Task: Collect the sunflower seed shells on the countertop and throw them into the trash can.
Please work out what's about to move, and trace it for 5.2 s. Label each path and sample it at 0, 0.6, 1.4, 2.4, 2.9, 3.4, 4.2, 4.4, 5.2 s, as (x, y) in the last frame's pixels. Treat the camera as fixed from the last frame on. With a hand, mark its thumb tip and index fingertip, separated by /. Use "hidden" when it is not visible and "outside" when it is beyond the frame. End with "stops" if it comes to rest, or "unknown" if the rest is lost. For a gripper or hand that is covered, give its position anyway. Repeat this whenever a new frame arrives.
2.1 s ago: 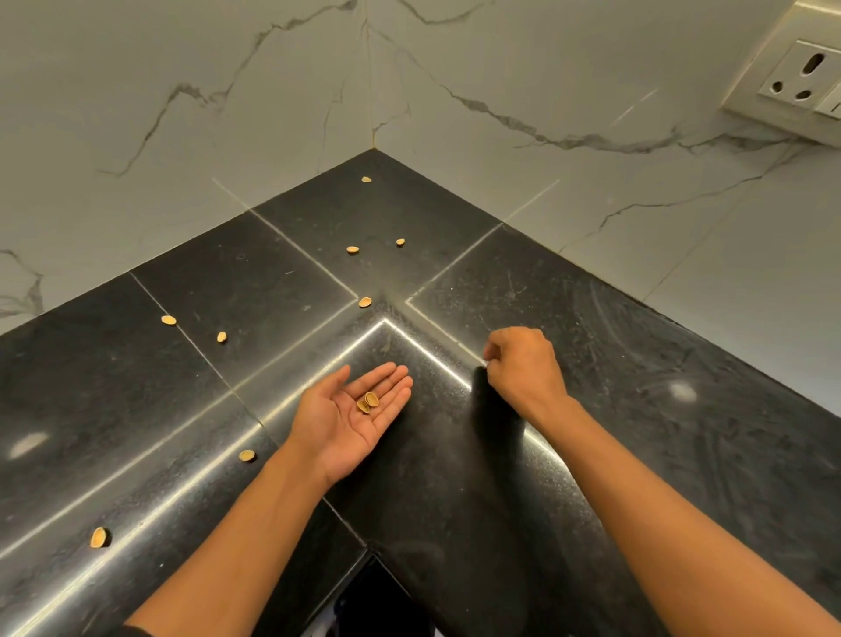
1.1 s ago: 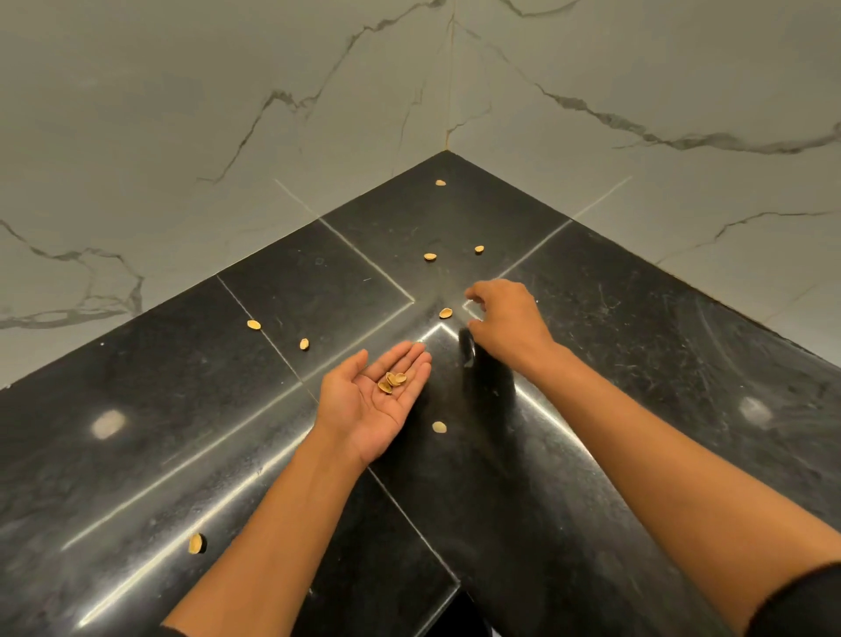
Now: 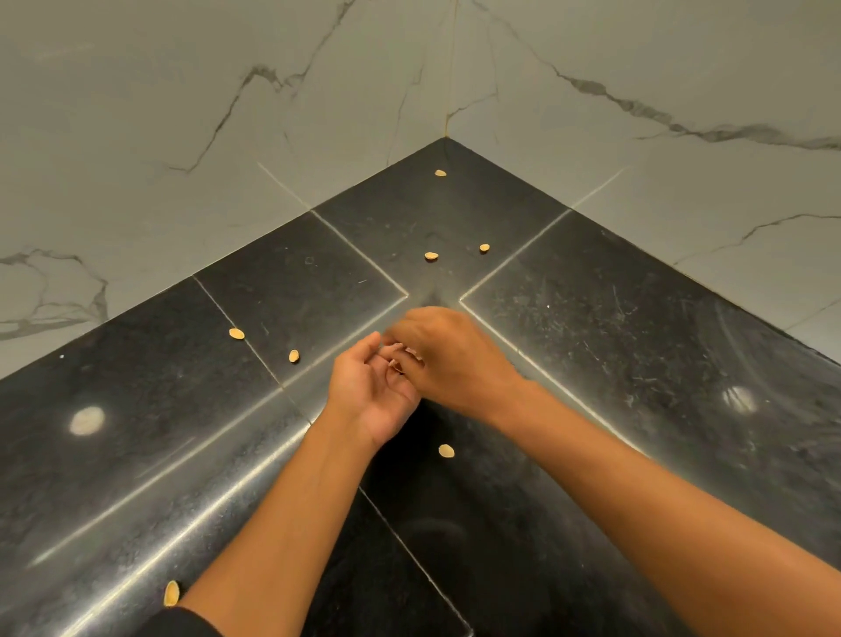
small pile of seed shells: (396, 366) (360, 372) (361, 360) (364, 355) (376, 326) (357, 326) (352, 325) (369, 328) (389, 394)
tan seed shell: (484, 248) (484, 248) (484, 248) (455, 251) hidden hidden hidden hidden hidden
left hand: (386, 340)/(412, 339) (341, 343)/(384, 340) (343, 336)/(381, 330) (345, 331)/(384, 327) (356, 303)/(395, 300) (337, 306)/(377, 301) (332, 305)/(372, 296) (348, 309)/(388, 301) (365, 372)/(412, 357)
right hand: (403, 351)/(398, 350) (441, 261)/(438, 266) (369, 341)/(351, 335) (459, 250)/(446, 251) (390, 304)/(372, 294) (439, 211)/(435, 188) (452, 202)/(445, 203) (458, 211)/(446, 210) (423, 369)/(405, 361)

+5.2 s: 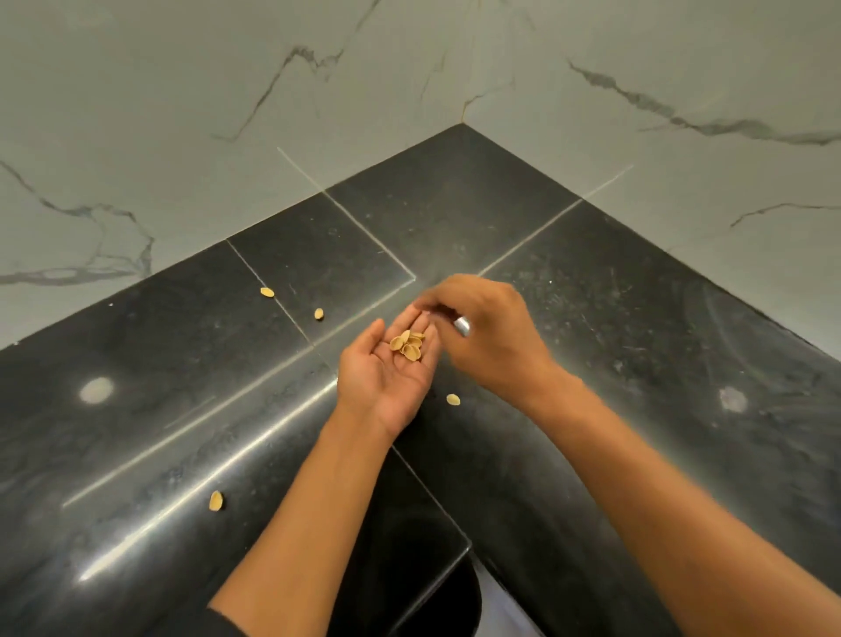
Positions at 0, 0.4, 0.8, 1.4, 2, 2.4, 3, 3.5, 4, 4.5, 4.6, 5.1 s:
small pile of seed shells: (407, 344) (386, 401) (366, 440) (357, 447) (187, 547) (149, 603) (181, 570) (68, 590) (65, 563) (150, 464) (160, 461) (138, 469)
left hand: (387, 324)/(429, 313) (366, 376)/(409, 367) (350, 413)/(395, 403) (334, 416)/(387, 400) (147, 535)/(211, 486) (100, 595)/(173, 535) (148, 544)/(198, 507) (10, 588)/(88, 524) (5, 552)/(87, 494) (107, 449)/(166, 409) (118, 444)/(179, 408) (101, 455)/(162, 421)
right hand: (440, 318)/(425, 311) (465, 405)/(455, 391) (465, 401)/(461, 406) (372, 450)/(368, 444) (323, 486)/(307, 454) (371, 462)/(354, 476) (157, 561)/(135, 561) (217, 477)/(199, 453) (205, 476)/(192, 481) (149, 410)/(124, 409) (211, 363)/(188, 362) (328, 312)/(314, 316)

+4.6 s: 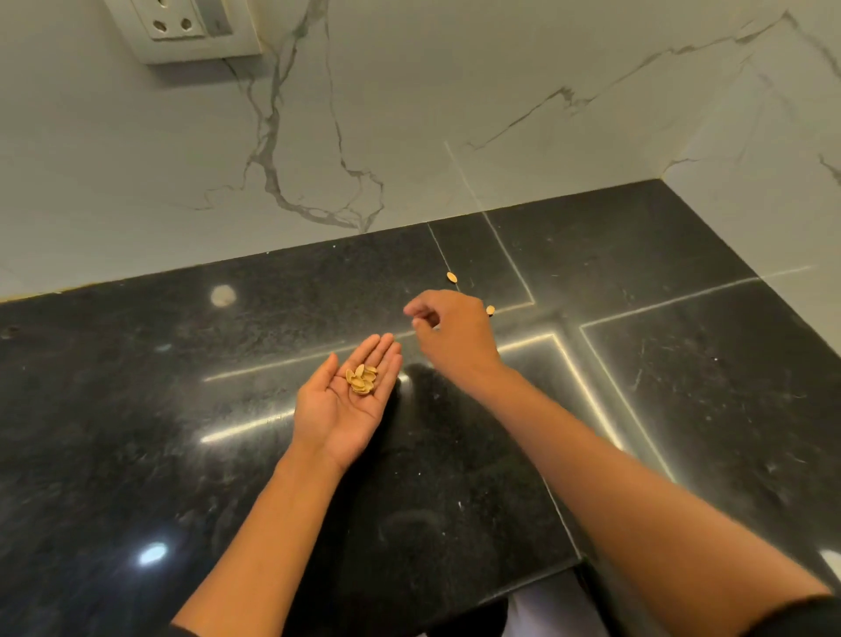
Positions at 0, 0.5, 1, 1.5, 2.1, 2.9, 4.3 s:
small pile of seed shells: (361, 380) (341, 379) (382, 364) (385, 359) (339, 386) (418, 441) hidden
left hand: (342, 355)/(384, 346) (324, 358)/(364, 350) (364, 339)/(402, 337) (368, 339)/(406, 337) (320, 366)/(359, 357) (401, 417)/(445, 408) (459, 611)/(482, 630)
right hand: (424, 322)/(408, 315) (503, 313)/(488, 312) (437, 317)/(432, 314) (435, 294)/(430, 289) (468, 287)/(459, 291) (433, 440)/(411, 432) outside

